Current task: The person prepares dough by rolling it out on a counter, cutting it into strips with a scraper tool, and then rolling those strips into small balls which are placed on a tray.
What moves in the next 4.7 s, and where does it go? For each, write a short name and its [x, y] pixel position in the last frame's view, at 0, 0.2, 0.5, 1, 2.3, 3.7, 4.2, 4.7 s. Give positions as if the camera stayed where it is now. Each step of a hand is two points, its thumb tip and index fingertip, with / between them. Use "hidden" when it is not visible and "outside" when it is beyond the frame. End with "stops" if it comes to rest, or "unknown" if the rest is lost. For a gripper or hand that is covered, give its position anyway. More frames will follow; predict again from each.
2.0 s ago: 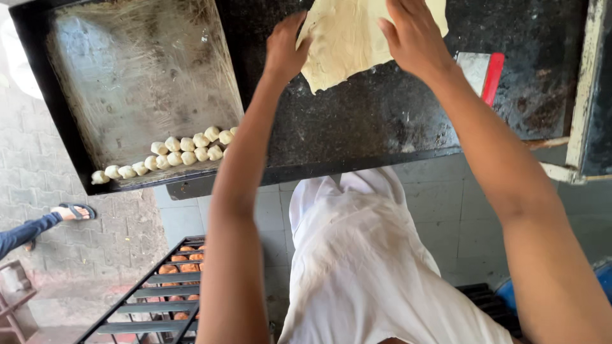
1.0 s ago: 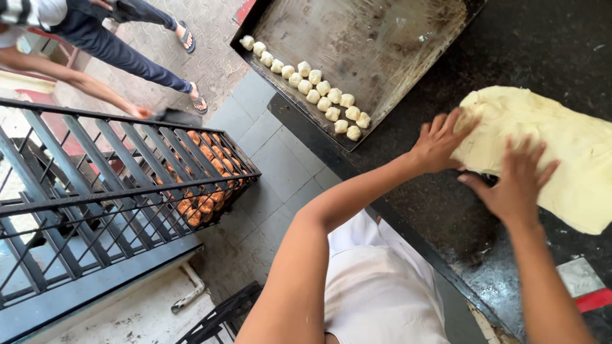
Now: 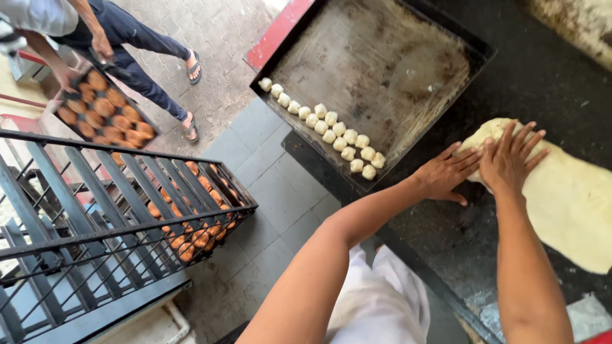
large dough sheet: [555, 196] [557, 190] [547, 189] [533, 186] [560, 192] stops
red-handled dough scraper: [591, 323] [591, 323] [591, 323] [591, 323] [556, 286] [529, 123] [567, 149] [562, 164]
long flat dough strip: hidden hidden hidden hidden hidden [496, 135] [496, 135] [450, 172]
left hand: [465, 204]/[485, 159] [466, 200]/[481, 164] [478, 211]/[483, 177] [480, 212]/[499, 184] [445, 179]/[463, 157] [446, 176]/[458, 149] [445, 175]/[457, 148] [421, 148]/[432, 159]
right hand: [497, 136]/[521, 118] [507, 133]/[522, 117] [541, 142]/[560, 119] [552, 180]/[581, 163] [560, 275]/[577, 285] [530, 129]/[565, 120] [558, 134]/[598, 133] [437, 184]/[455, 179]

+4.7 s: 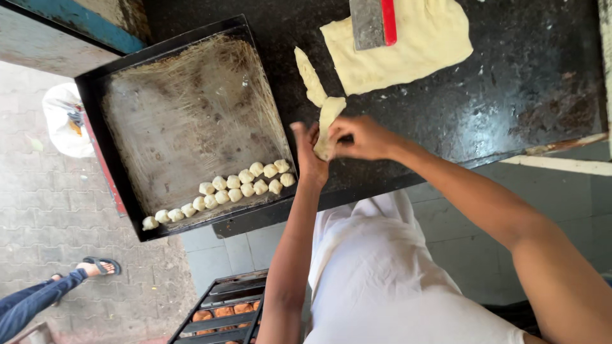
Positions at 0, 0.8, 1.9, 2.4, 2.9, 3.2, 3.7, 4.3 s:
red-handled dough scraper: [373, 22] [373, 22] [368, 28] [349, 123] [390, 94] [419, 110] [430, 88] [395, 55]
long flat dough strip: [328, 126] [426, 104] [389, 113] [392, 125] [392, 125] [392, 125] hidden hidden
small dough piece: hidden hidden hidden hidden [326, 123] [330, 136] [323, 120] [339, 117]
left hand: [297, 130]/[314, 123] [386, 116]/[385, 105] [325, 124]/[322, 120] [326, 127]/[315, 110] [323, 128]/[315, 113] [323, 130]/[318, 116] [330, 128]/[320, 114] [335, 121]/[337, 107]
right hand: [333, 141]/[337, 124] [442, 92]/[449, 82] [360, 29]/outside [351, 120]/[357, 96] [392, 100]/[407, 80] [415, 103]/[429, 83] [432, 78]/[446, 63] [351, 136]/[340, 119]

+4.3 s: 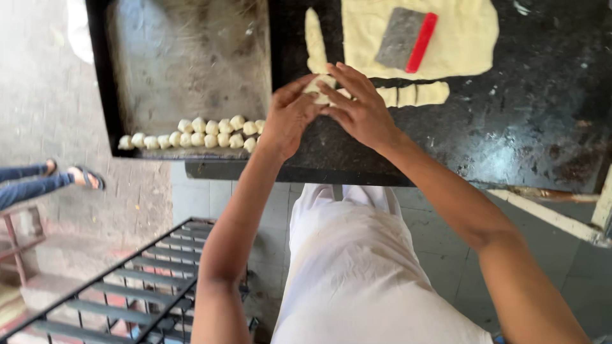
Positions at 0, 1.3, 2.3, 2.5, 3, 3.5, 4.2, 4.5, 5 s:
small dough piece: [320, 89] [157, 121] [174, 124] stops
small dough piece: [342, 96] [342, 96] [279, 66] [297, 68] [322, 97] [292, 95] [206, 108] [169, 129] [164, 127]
left hand: [314, 92]/[321, 78] [124, 141]/[120, 132] [274, 75]/[275, 55] [291, 75]/[287, 60] [316, 103]/[320, 86] [293, 106]/[298, 90] [201, 115]/[208, 96] [170, 135]/[174, 111] [152, 124]/[153, 112]
right hand: [323, 111]/[315, 90] [161, 127]/[151, 114] [311, 70]/[311, 57] [325, 82]/[324, 74] [325, 85]/[329, 64] [303, 96]/[304, 73] [208, 130]/[196, 118] [159, 128]/[155, 106] [170, 112]/[161, 98]

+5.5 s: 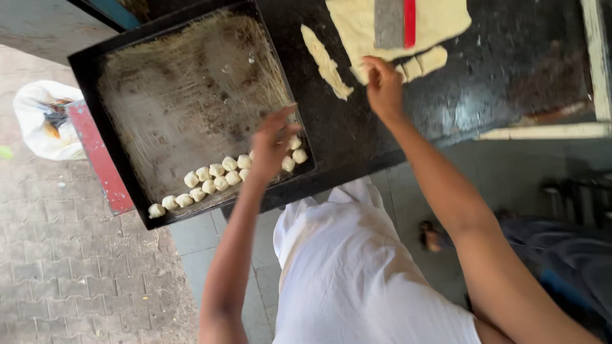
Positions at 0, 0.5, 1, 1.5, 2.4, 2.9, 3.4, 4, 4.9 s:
thin tapered dough strip: [325, 63] [323, 56] [322, 54] [322, 54] [314, 57] [322, 61] stops
small dough piece: [363, 72] [308, 85] [351, 89] [316, 103] [231, 146] [170, 201] [180, 177] [181, 179] [182, 183]
small dough piece: [399, 74] [399, 74] [399, 74] [399, 74] [399, 74] [399, 74] [399, 74] [351, 69] [318, 116]
left hand: [292, 128]/[289, 107] [316, 88]/[312, 79] [351, 102]/[347, 83] [323, 115]/[320, 98] [229, 145]/[227, 128] [178, 199]/[167, 173] [184, 180]/[177, 168] [298, 140]/[284, 107] [307, 117]/[309, 108]
right hand: [368, 69]/[363, 59] [344, 91]/[341, 86] [362, 90]/[357, 78] [329, 109]/[318, 90] [293, 116]/[290, 96] [183, 200]/[164, 188] [237, 144]/[229, 136] [361, 74]/[354, 65] [315, 125]/[312, 121]

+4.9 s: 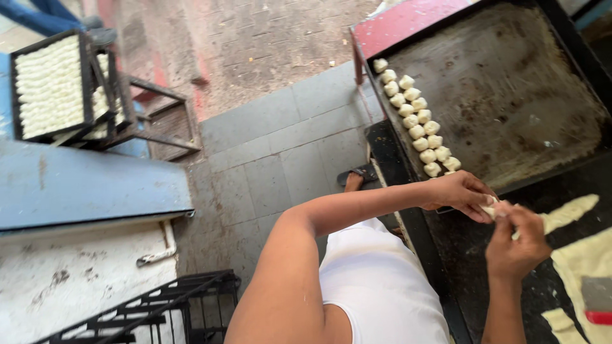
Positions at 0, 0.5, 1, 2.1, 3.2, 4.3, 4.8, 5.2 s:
small dough piece: [491, 207] [485, 182] [468, 165] [494, 191] [408, 83] [403, 66] stops
small dough piece: [557, 320] [557, 320] [557, 320] [557, 320] [557, 320] [497, 211] [522, 205] [522, 247]
left hand: [491, 197]/[498, 198] [485, 170]/[497, 173] [469, 165]/[480, 161] [499, 195]/[508, 192] [399, 77]/[406, 75] [507, 218]/[542, 214] [528, 214]/[536, 212] [538, 256]/[552, 257]
right hand: [499, 205]/[504, 202] [507, 196]/[523, 190] [504, 231]/[509, 226] [495, 246]/[508, 244] [391, 94]/[402, 70] [520, 232]/[543, 228] [484, 245]/[485, 243] [547, 273]/[561, 266]

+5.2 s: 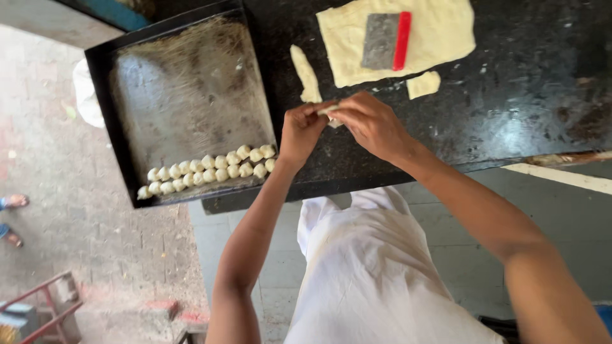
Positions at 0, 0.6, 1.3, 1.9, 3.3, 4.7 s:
small dough piece: [331, 114] [278, 109] [235, 166] [179, 254] outside [462, 158]
left hand: [329, 116]/[334, 102] [283, 121]/[278, 111] [224, 179]/[229, 164] [172, 260]/[170, 247] outside [376, 225]/[362, 205]
right hand: [338, 119]/[331, 109] [320, 155]/[320, 138] [224, 192]/[213, 193] [158, 300]/[148, 299] outside [466, 162]/[455, 153]

